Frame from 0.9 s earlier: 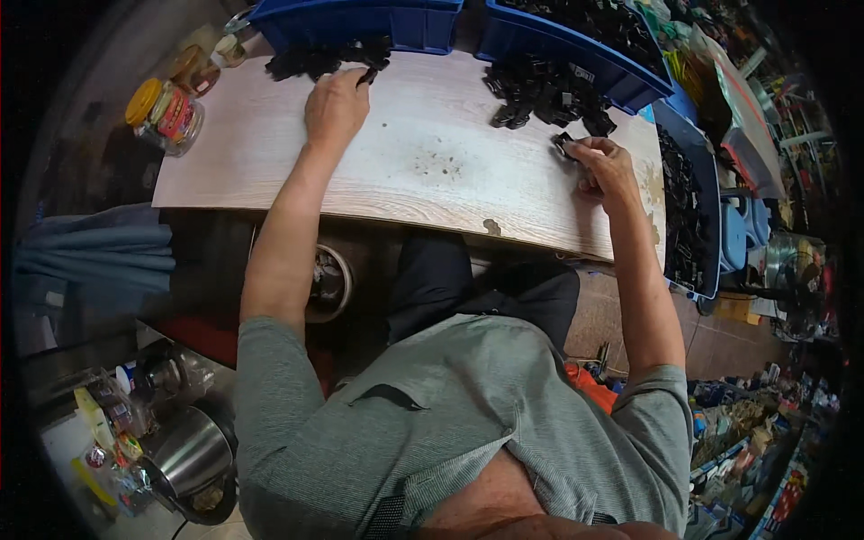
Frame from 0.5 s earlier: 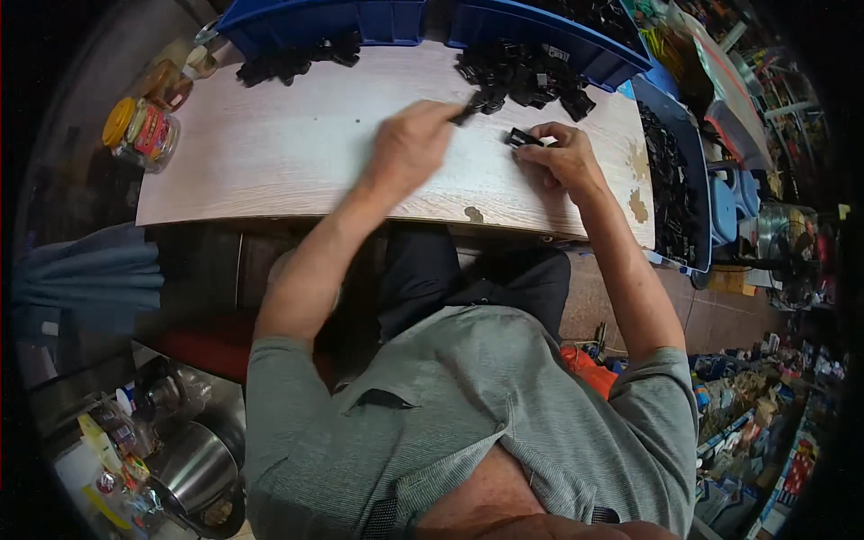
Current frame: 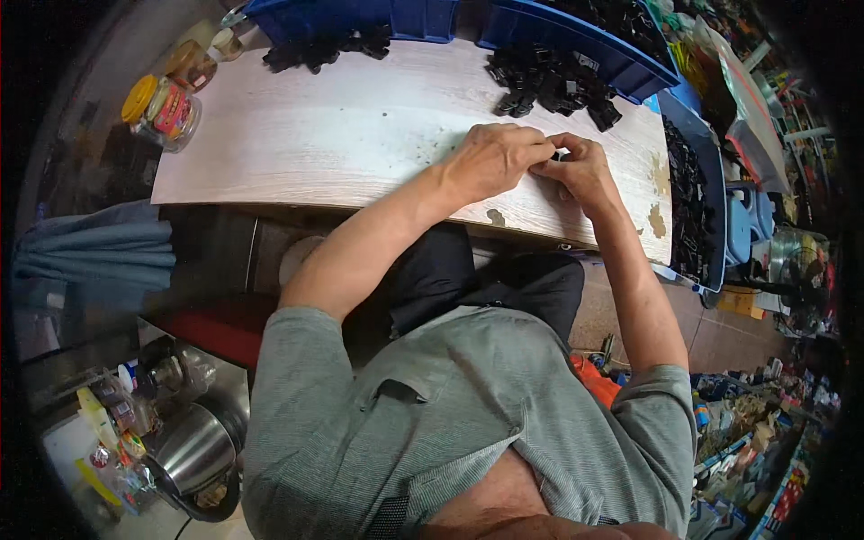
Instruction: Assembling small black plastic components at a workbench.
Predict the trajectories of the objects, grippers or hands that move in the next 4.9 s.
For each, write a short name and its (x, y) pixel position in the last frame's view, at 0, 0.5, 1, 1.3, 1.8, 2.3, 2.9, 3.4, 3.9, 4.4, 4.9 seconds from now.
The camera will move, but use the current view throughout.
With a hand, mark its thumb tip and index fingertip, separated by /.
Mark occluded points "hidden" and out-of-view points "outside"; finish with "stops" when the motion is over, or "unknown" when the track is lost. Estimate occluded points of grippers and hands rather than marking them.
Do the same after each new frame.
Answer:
small black plastic insert: (522, 133) (550, 150) hidden hidden hidden hidden hidden hidden hidden hidden hidden
small black plastic insert: hidden hidden hidden (399, 59) (392, 56) (550, 121) (540, 140) (546, 144) (540, 148) (535, 144) (530, 141)
black plastic housing: hidden hidden hidden hidden (591, 118) (564, 133) (545, 143) (550, 145) (542, 149) (541, 149) (526, 142)
left hand: (526, 154)/(548, 146) (464, 96)/(467, 83) (385, 62)/(384, 55) (391, 68)/(391, 58) (392, 63)/(388, 54) (543, 122)/(544, 113) (525, 136)/(535, 127) (529, 143)/(545, 135) (520, 144)/(536, 136) (514, 149)/(531, 133) (381, 42)/(381, 29)
right hand: (535, 162)/(539, 150) (543, 161)/(550, 155) (640, 136)/(645, 138) (598, 121)/(609, 130) (597, 128)/(603, 135) (557, 143)/(553, 147) (517, 150)/(525, 146) (522, 151)/(530, 146) stops

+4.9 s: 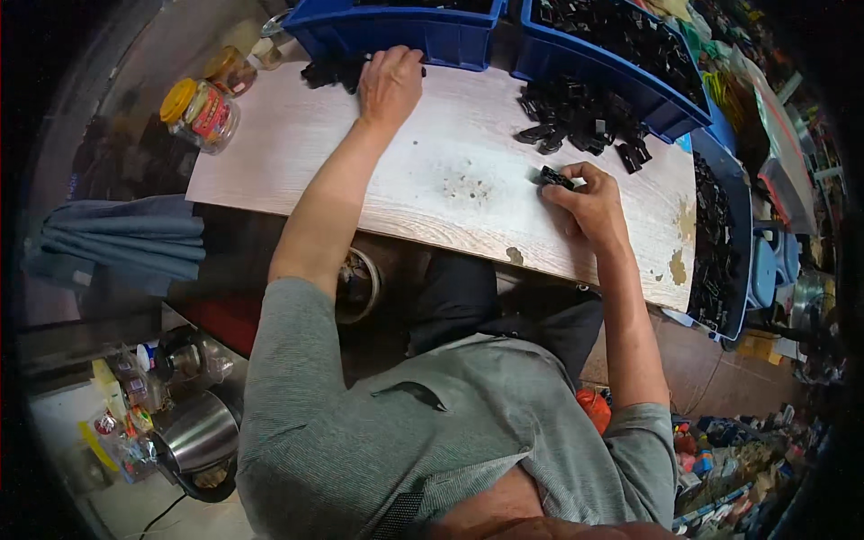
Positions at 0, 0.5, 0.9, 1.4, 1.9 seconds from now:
small black plastic insert: (421, 70) (414, 84) (416, 87) (426, 101) (425, 99)
left hand: (414, 65)/(415, 52) (411, 73)/(408, 61) (413, 78)/(408, 68) (414, 105)/(419, 90) (420, 105)/(422, 91)
right hand: (547, 188)/(559, 181) (548, 186)/(559, 181) (553, 185)/(567, 180) (696, 190)/(694, 194) (637, 166)/(642, 171)

